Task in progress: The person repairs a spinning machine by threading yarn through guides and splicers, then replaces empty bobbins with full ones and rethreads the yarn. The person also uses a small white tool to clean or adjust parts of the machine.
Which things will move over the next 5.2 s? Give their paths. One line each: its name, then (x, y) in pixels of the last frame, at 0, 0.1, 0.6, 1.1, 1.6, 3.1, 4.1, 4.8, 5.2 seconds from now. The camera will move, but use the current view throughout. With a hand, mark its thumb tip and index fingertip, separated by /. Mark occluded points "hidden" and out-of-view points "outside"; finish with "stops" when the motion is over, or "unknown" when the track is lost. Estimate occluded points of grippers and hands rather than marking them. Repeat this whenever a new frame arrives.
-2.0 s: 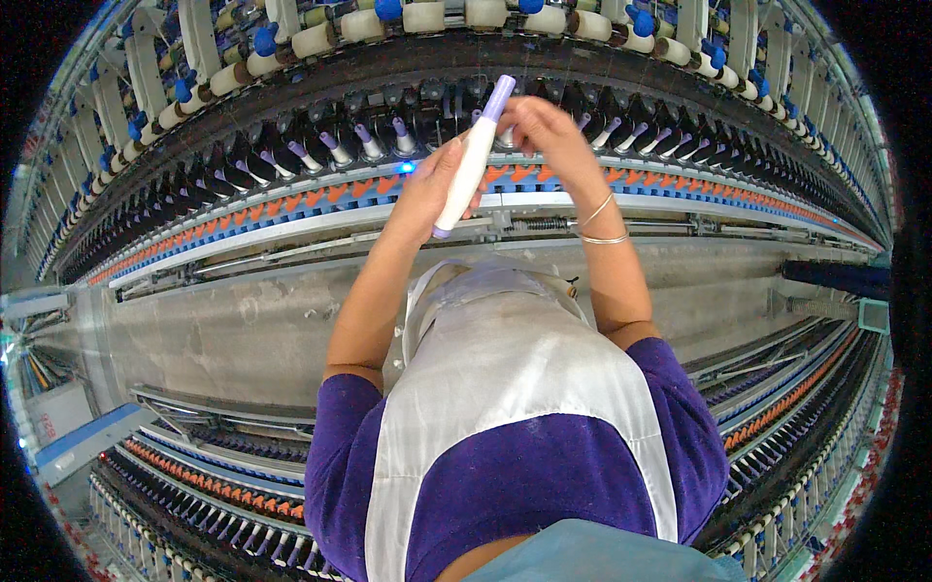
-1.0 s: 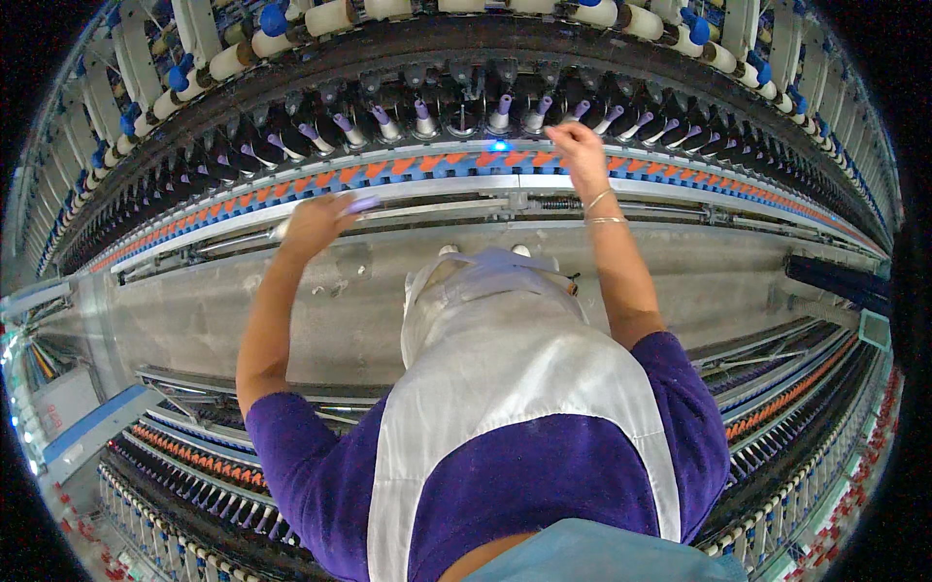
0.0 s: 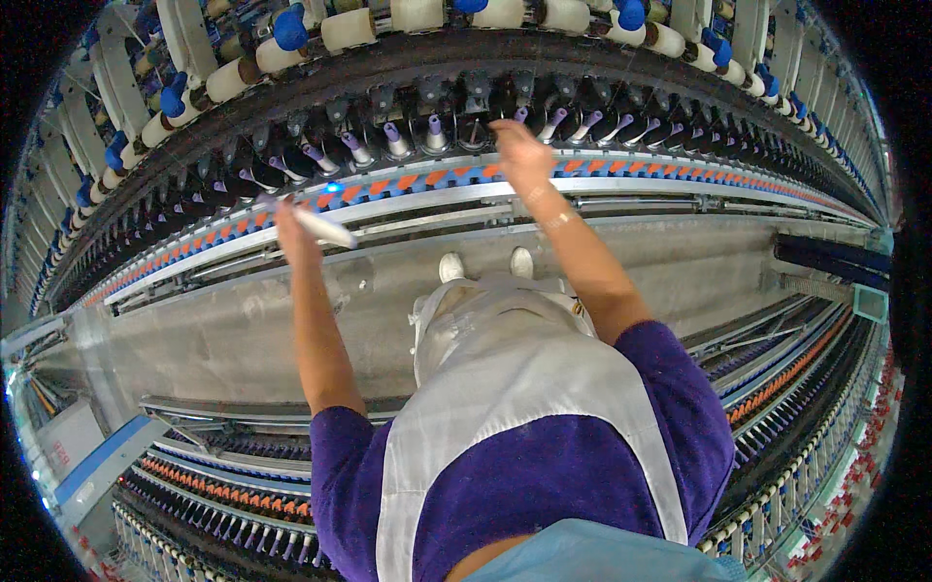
white yarn bobbin on purple tube: (315, 223) (419, 180) (481, 119) (470, 126) (470, 126) (470, 126) (470, 126) hidden hidden
left hand: (288, 203)/(301, 197) (417, 170)/(423, 163) (482, 114)/(453, 85) (460, 175)/(466, 177) (485, 193)/(485, 195) (395, 250)/(400, 252) (330, 324)/(336, 312) (285, 299)/(298, 290) (327, 271)/(354, 263)
right hand: (509, 138)/(505, 134) (590, 141)/(593, 140) (637, 207)/(629, 208) (605, 83)/(585, 101) (504, 177)/(503, 176) outside outside outside outside

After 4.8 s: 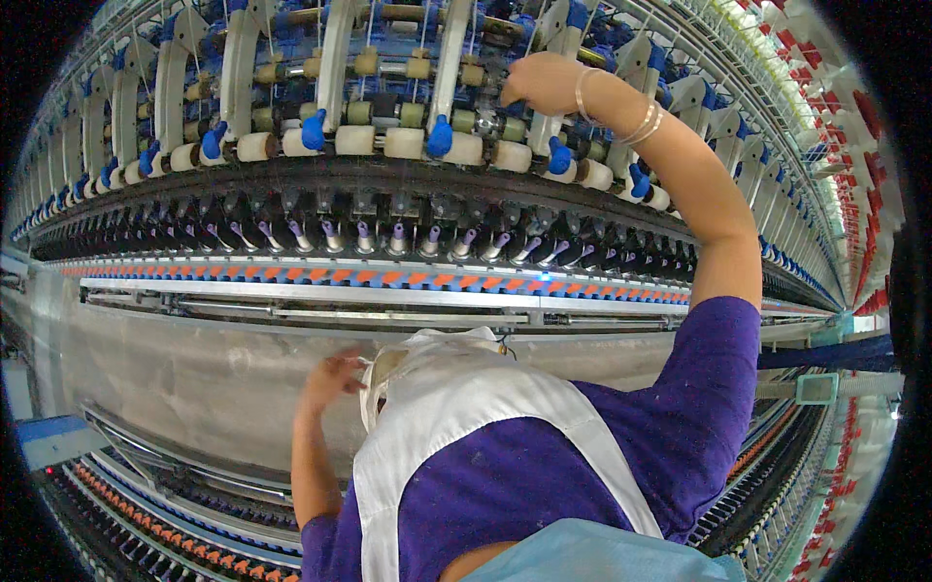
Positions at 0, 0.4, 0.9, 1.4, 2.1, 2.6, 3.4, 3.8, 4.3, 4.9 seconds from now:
white yarn bobbin on purple tube: hidden hidden (448, 241) (448, 241) (448, 241) (448, 241) (512, 213) (514, 230) (513, 247) (285, 323)
left hand: (350, 359)/(357, 354) (381, 343)/(403, 342) (407, 363)/(404, 358) (411, 374)/(413, 367) (453, 284)/(452, 280) (469, 288)/(474, 288) (547, 201)/(555, 188) (557, 265)/(585, 283) (554, 299)/(556, 268) (332, 329)/(333, 304)
right hand: (529, 97)/(519, 97) (513, 90)/(489, 87) (462, 83)/(456, 81) (462, 99)/(466, 113) (607, 248)/(599, 244) (557, 142)/(549, 138) (576, 271)/(575, 233) (605, 248)/(595, 253) (661, 234)/(655, 242) (554, 281)/(557, 284)

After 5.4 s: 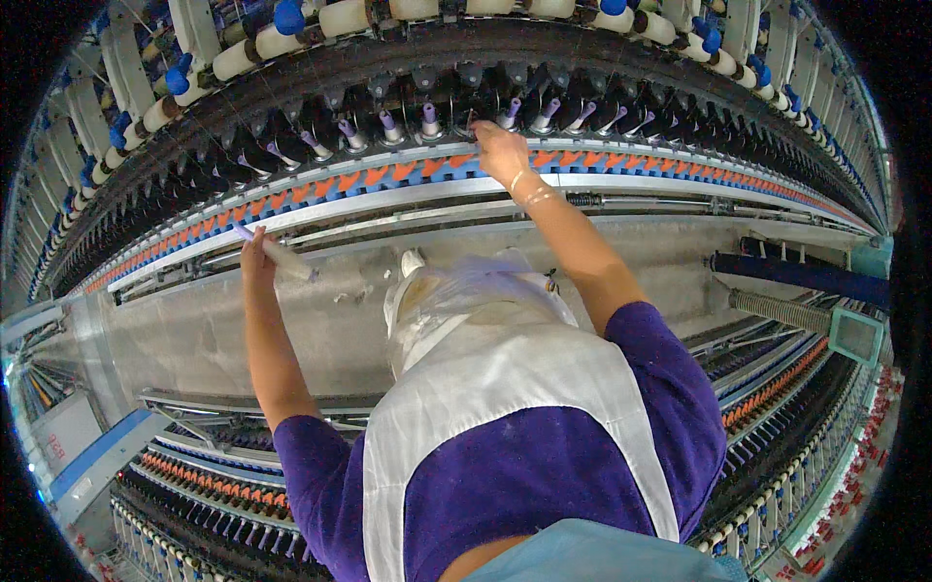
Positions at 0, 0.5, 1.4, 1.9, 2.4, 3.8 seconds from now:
white yarn bobbin on purple tube: (277, 253) (420, 172) (470, 116) (470, 116) hidden hidden
left hand: (255, 229)/(260, 229) (426, 155)/(431, 143) (468, 163)/(462, 146) (461, 152)/(467, 156) (497, 24)/(488, 13) (499, 22)/(488, 10)
right hand: (486, 146)/(483, 142) (597, 114)/(597, 115) (821, 150)/(800, 134) (546, 71)/(552, 63) outside outside

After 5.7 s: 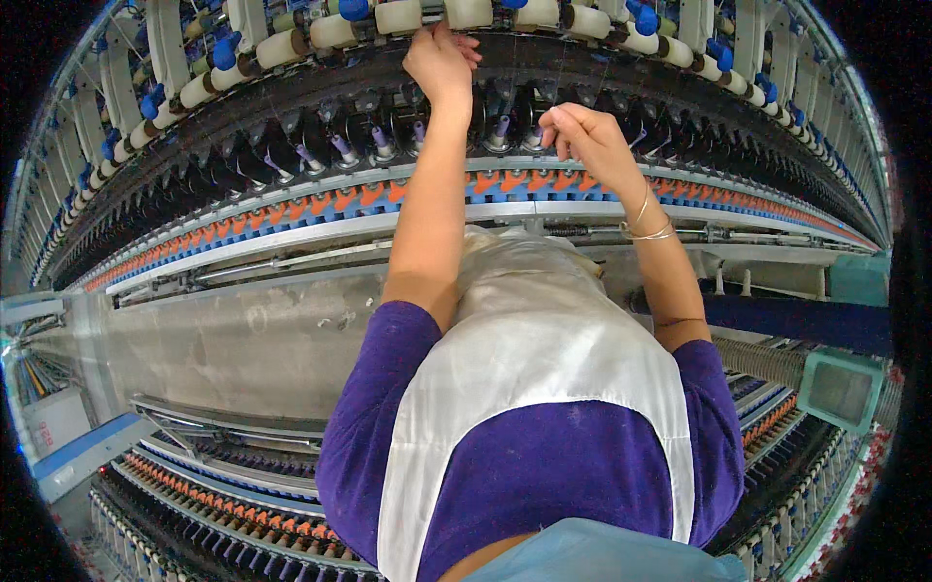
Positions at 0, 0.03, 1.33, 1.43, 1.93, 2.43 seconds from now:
white yarn bobbin on purple tube: hidden hidden (453, 147) (453, 147) (463, 121) (493, 119)
left hand: (443, 29)/(459, 35) (444, 28)/(459, 32) (445, 193)/(443, 190) (445, 195)/(445, 193) (478, 82)/(469, 86) (455, 115)/(497, 109)
right hand: (555, 111)/(544, 127) (555, 110)/(543, 126) (556, 282)/(553, 274) (551, 287)/(550, 279) (521, 188)/(520, 170) (503, 116)/(494, 81)

